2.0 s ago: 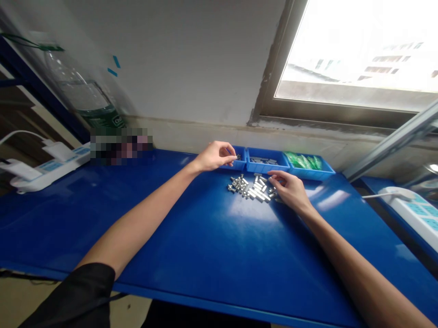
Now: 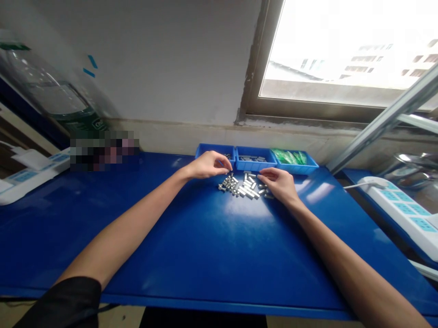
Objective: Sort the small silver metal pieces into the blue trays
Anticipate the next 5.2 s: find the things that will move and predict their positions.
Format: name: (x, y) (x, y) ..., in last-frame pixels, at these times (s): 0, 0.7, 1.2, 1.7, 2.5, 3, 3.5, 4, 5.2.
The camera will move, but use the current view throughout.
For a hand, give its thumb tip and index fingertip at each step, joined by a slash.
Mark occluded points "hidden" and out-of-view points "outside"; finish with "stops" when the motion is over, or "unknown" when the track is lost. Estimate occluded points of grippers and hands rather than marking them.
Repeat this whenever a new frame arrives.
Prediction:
short silver metal piece: (231, 172) (230, 160) hidden hidden hidden hidden hidden hidden hidden
silver metal cylinder: (259, 177) (262, 173) (261, 157) hidden hidden hidden hidden hidden hidden
short silver metal piece: hidden (219, 188) (219, 188) (220, 186) (222, 176) (225, 164) (223, 165) hidden hidden
silver metal cylinder: hidden (268, 197) (268, 197) (263, 193) (261, 184) (257, 179) (254, 173) (255, 175) hidden
left hand: (230, 173)/(231, 171) (233, 162)/(230, 161) (218, 192)/(220, 184) (218, 189)/(220, 183) (221, 178)/(221, 178) (226, 166)/(227, 164) (229, 163)/(227, 161) (231, 171)/(232, 167) (227, 174)/(227, 171)
right hand: (258, 176)/(259, 174) (260, 171)/(260, 173) (264, 169)/(265, 158) (260, 194)/(262, 181) (261, 188)/(260, 183) (259, 180)/(260, 178) (257, 178)/(256, 172) (256, 177)/(256, 174) (258, 181)/(257, 180)

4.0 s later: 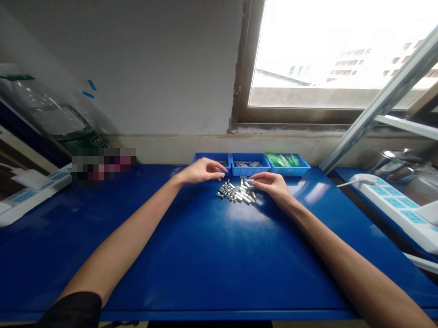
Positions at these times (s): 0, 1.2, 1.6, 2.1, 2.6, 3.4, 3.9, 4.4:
short silver metal piece: hidden (220, 178) (215, 163) hidden hidden hidden hidden hidden
silver metal cylinder: hidden (252, 185) (253, 187) (254, 178) (251, 165) hidden hidden hidden
left hand: (226, 178)/(227, 173) (222, 181)/(222, 178) (217, 160)/(217, 157) (222, 177)/(223, 176) (220, 185)/(229, 180) (220, 186)/(224, 186) (222, 182)/(224, 182) (214, 174)/(216, 159)
right hand: (250, 182)/(250, 179) (253, 186)/(252, 185) (252, 188)/(250, 187) (254, 182)/(253, 178) (253, 176)/(256, 163) (250, 185)/(246, 183) (254, 182)/(250, 180) (253, 178)/(252, 172)

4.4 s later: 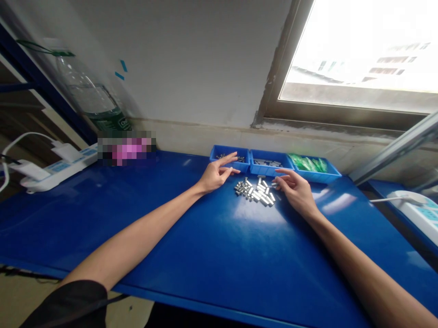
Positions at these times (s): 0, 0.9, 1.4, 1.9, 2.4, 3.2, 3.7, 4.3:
short silver metal piece: hidden (241, 184) (239, 179) (238, 177) (236, 171) (236, 159) hidden hidden
left hand: (234, 169)/(237, 153) (239, 185)/(243, 183) (239, 180)/(240, 179) (237, 182)/(242, 177) (237, 174)/(239, 171) (234, 162)/(238, 159) (236, 188)/(238, 180) (238, 190)/(243, 184)
right hand: (275, 178)/(274, 172) (275, 179)/(274, 172) (273, 182)/(269, 178) (272, 183)/(270, 178) (272, 183)/(270, 178) (267, 186)/(265, 182) stops

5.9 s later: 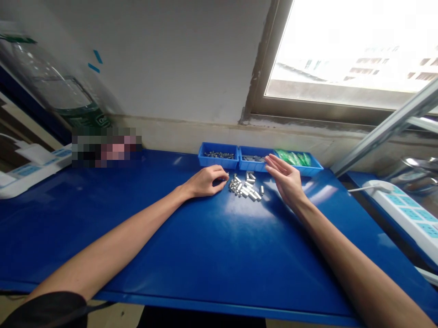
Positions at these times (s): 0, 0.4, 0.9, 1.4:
short silver metal piece: (227, 177) (227, 177) (224, 168) (221, 159)
left hand: (226, 183)/(229, 182) (225, 182)/(229, 180) (224, 170)/(226, 168) (220, 166)/(223, 157)
right hand: (266, 168)/(268, 156) (262, 179)/(262, 177) (258, 188)/(258, 186) (258, 186)/(256, 183)

